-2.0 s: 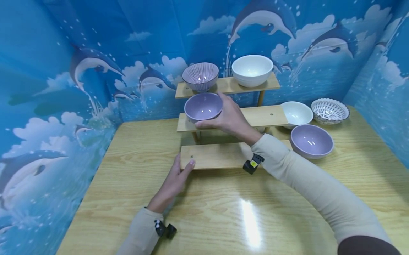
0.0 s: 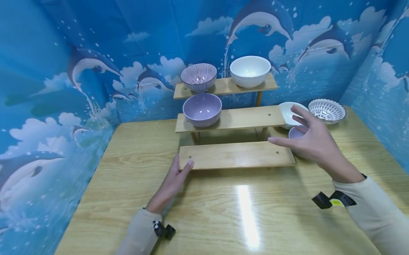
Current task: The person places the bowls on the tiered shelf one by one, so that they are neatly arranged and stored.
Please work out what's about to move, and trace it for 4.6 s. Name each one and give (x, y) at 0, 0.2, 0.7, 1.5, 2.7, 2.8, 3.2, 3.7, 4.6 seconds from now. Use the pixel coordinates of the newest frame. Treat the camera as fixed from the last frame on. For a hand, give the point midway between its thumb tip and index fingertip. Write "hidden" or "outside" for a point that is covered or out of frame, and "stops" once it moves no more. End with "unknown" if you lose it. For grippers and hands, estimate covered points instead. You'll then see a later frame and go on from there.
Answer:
large purple bowl: (300, 138) (300, 138) (300, 138) (300, 138) (310, 140) (309, 140) (309, 139) (314, 139) (317, 133)
right hand: (283, 120) (294, 121) (315, 128) (320, 140) (310, 141) (310, 141) (311, 141) (317, 141) (325, 133)

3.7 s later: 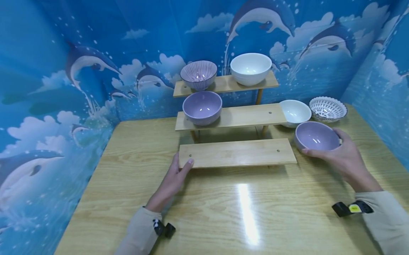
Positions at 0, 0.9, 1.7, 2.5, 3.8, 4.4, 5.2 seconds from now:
large purple bowl: (317, 138) (322, 131) (313, 119) (290, 111) (262, 106) (258, 104) (256, 104)
right hand: (319, 139) (326, 131) (314, 117) (295, 109) (266, 104) (259, 102) (257, 101)

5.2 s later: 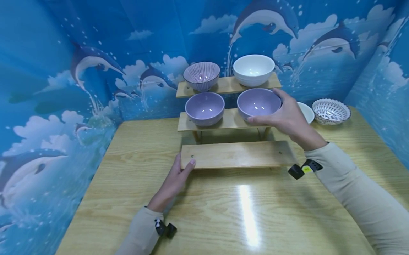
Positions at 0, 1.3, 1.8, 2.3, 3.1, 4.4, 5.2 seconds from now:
right hand: (260, 102) (284, 100) (317, 105) (335, 111) (343, 112) (334, 110) (335, 111)

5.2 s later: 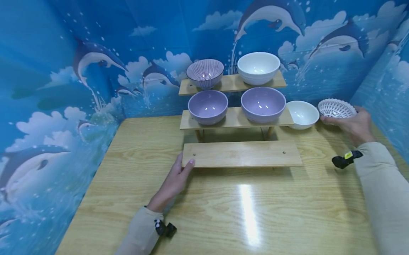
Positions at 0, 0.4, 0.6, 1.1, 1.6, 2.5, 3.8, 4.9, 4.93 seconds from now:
black-and-white patterned bowl: (337, 110) (339, 113) (342, 115) (348, 115) (350, 118) (338, 135) (277, 151) (229, 151) (228, 151)
right hand: (341, 111) (341, 112) (343, 113) (353, 115) (358, 119) (345, 136) (283, 152) (234, 151) (234, 151)

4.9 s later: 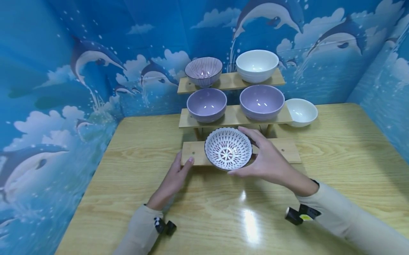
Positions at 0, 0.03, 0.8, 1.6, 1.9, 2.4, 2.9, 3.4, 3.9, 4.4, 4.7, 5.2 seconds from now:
black-and-white patterned bowl: (228, 149) (228, 149) (217, 148) (213, 145) stops
right hand: (233, 149) (233, 149) (222, 148) (218, 145) (215, 144) (214, 144) (214, 144) (226, 146) (239, 149) (259, 145) (273, 141) (294, 134)

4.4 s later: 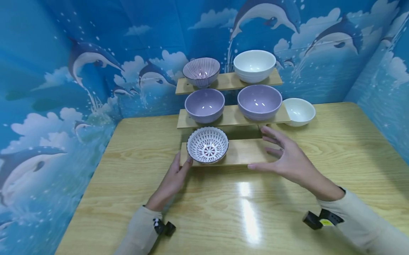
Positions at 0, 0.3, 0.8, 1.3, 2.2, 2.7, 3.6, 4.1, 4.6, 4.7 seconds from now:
right hand: (257, 145) (270, 141) (291, 134) (303, 128) (310, 119) (309, 114) (297, 114) (300, 111) stops

